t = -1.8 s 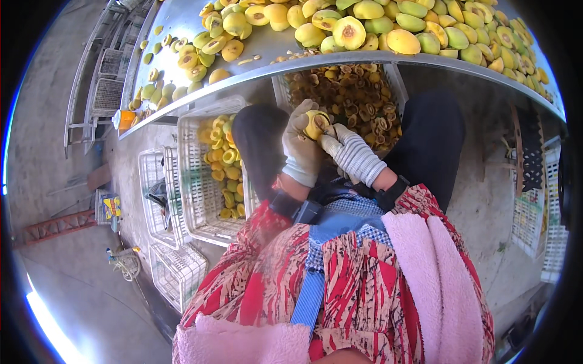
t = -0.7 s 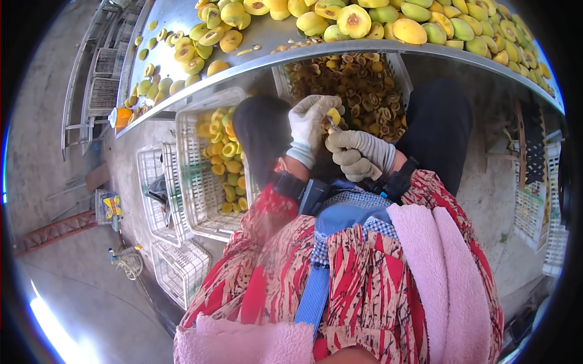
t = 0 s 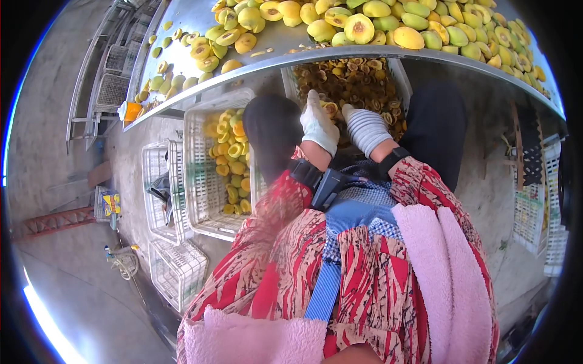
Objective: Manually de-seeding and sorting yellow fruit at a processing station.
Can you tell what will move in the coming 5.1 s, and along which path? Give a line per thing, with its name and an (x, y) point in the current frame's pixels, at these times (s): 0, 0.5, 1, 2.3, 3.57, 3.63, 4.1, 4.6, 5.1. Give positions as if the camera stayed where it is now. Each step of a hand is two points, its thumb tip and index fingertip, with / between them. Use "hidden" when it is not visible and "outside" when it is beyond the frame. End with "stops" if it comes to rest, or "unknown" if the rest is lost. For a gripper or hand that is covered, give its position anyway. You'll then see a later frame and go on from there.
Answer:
metal pitting tool: (344, 118) (344, 110) (336, 120) (372, 86) (339, 120) (338, 118) (335, 127) (340, 130) (334, 133)
yellow peach half: hidden hidden (279, 46) (332, 112) (329, 110) (329, 109) (330, 110) (332, 119) (335, 120)
left hand: (314, 95)/(326, 98) (249, 70)/(236, 62) (285, 50)/(278, 35) (333, 110)/(335, 96) (309, 93)/(321, 92) (310, 91)/(321, 90) (316, 93)/(325, 95) (322, 99)/(333, 104) (327, 102)/(339, 105)
right hand: (350, 120)/(352, 116) (344, 127)/(348, 113) (341, 131)/(345, 122) (356, 96)/(363, 98) (333, 128)/(335, 127) (330, 125)/(329, 118) (325, 125)/(328, 136) (331, 140)/(335, 148) (333, 149)/(345, 150)

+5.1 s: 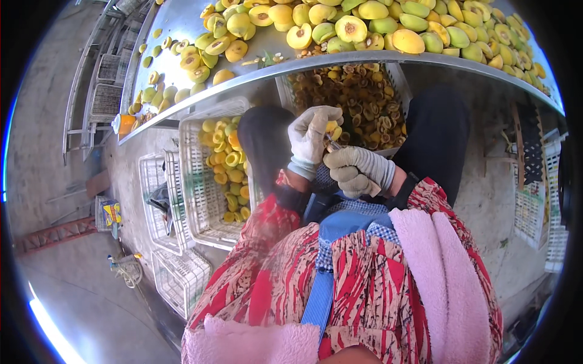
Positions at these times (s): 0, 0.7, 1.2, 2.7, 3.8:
metal pitting tool: (332, 145) (351, 117) hidden (333, 128) (329, 130)
yellow peach half: (332, 129) (281, 117) hidden hidden hidden
yellow peach half: (299, 36) (299, 36) (299, 34) (321, 123) (320, 114)
left hand: (323, 111)/(336, 113) (265, 92)/(272, 93) (303, 41)/(287, 30) (306, 111)/(316, 101) (306, 104)/(318, 100)
right hand: (331, 162)/(343, 162) (348, 131)/(354, 121) (345, 160)/(352, 150) (331, 142)/(339, 139) (327, 139)/(332, 134)

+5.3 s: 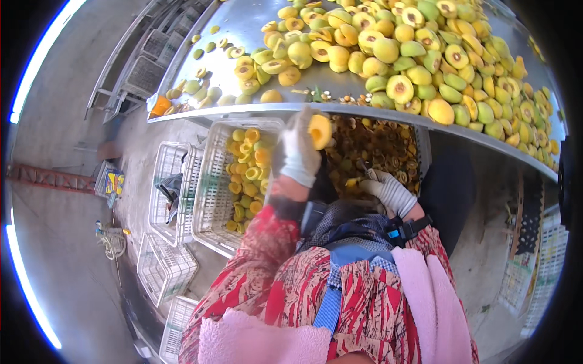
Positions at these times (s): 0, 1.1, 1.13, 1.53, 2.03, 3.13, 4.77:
metal pitting tool: (368, 170) (352, 169) (351, 170) (350, 172) (354, 178) (374, 177) (373, 161)
orange-yellow peach half: (271, 97) (344, 159) (344, 161) (343, 161) (346, 167) hidden hidden
left hand: (302, 111)/(311, 114) (325, 135)/(348, 141) (326, 136)/(349, 143) (329, 140)/(345, 143) (339, 136)/(358, 149) (314, 126)/(313, 131) (338, 90)/(350, 88)
right hand: (368, 185)/(372, 187) (347, 182)/(351, 178) (346, 183)/(349, 178) (342, 177)/(344, 169) (349, 186)/(347, 192) (377, 189)/(379, 186) (365, 166)/(368, 169)

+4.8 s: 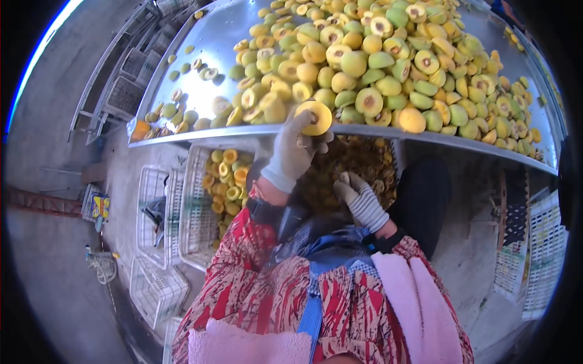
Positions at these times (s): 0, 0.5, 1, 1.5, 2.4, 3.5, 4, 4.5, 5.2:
metal pitting tool: (344, 177) (335, 178) (332, 181) (327, 189) (327, 199) (327, 214) (341, 195) (350, 182) (342, 185)
yellow peach half: (313, 118) (323, 163) (324, 166) (320, 175) (319, 183) (330, 197) (331, 181) (257, 168) hidden
left hand: (304, 113)/(316, 109) (311, 159)/(325, 151) (304, 150)/(321, 150) (306, 154)/(323, 160) (309, 163)/(320, 167) (328, 184)/(336, 184) (324, 168)/(333, 166) (268, 164)/(251, 150) (317, 164)/(327, 146)
right hand: (337, 183)/(340, 186) (330, 189)/(330, 188) (325, 186)/(321, 189) (317, 190)/(320, 194) (323, 217)/(330, 216) (324, 229)/(333, 226) (338, 201)/(341, 195) (343, 199)/(348, 188) (347, 154)/(337, 163)

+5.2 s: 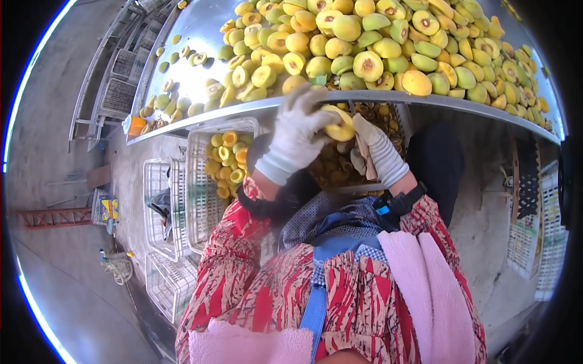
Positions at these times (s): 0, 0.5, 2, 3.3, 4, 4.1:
metal pitting tool: (352, 155) (343, 158) (332, 162) (329, 171) (350, 175) (359, 167)
pale yellow peach half: (338, 124) (325, 151) (315, 148) (320, 159) (347, 162) (288, 128)
left hand: (323, 133)/(332, 113) (299, 135)/(324, 127) (286, 134)/(321, 129) (312, 132)/(326, 136) (361, 147)/(366, 144) (280, 108)/(286, 107)
right hand: (355, 121)/(345, 131) (339, 167)/(339, 166) (327, 175)/(328, 171) (321, 180)/(324, 183) (356, 182)/(365, 193) (363, 171)/(361, 187)

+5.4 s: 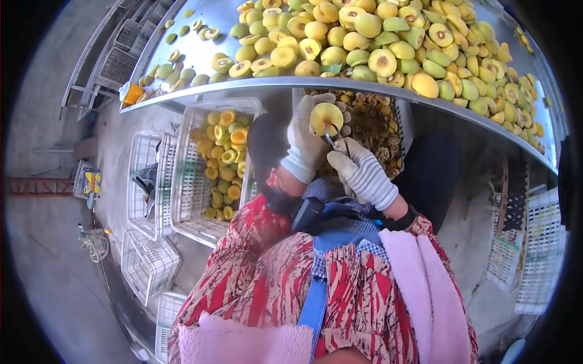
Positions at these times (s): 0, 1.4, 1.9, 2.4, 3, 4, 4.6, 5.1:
metal pitting tool: (335, 143) (351, 152) (343, 159) (328, 140) (333, 148) (332, 153) (379, 146) (362, 137)
yellow-green peach half: (326, 119) (308, 119) hidden hidden hidden hidden hidden hidden
yellow peach half: hidden hidden (242, 72) (285, 106) (327, 137) (331, 140) (380, 127) (290, 107)
left hand: (311, 99)/(333, 98) (297, 92)/(311, 98) (246, 72)/(231, 71) (285, 100)/(288, 86) (314, 117)/(322, 120) (321, 115)/(333, 126) (374, 92)/(386, 109) (284, 85)/(286, 87)
right hand: (332, 155)/(335, 157) (355, 165)/(358, 178) (337, 168)/(343, 165) (325, 159)/(326, 160) (328, 154)/(325, 156) (327, 164)/(338, 169) (389, 156)/(383, 170) (359, 154)/(363, 149)

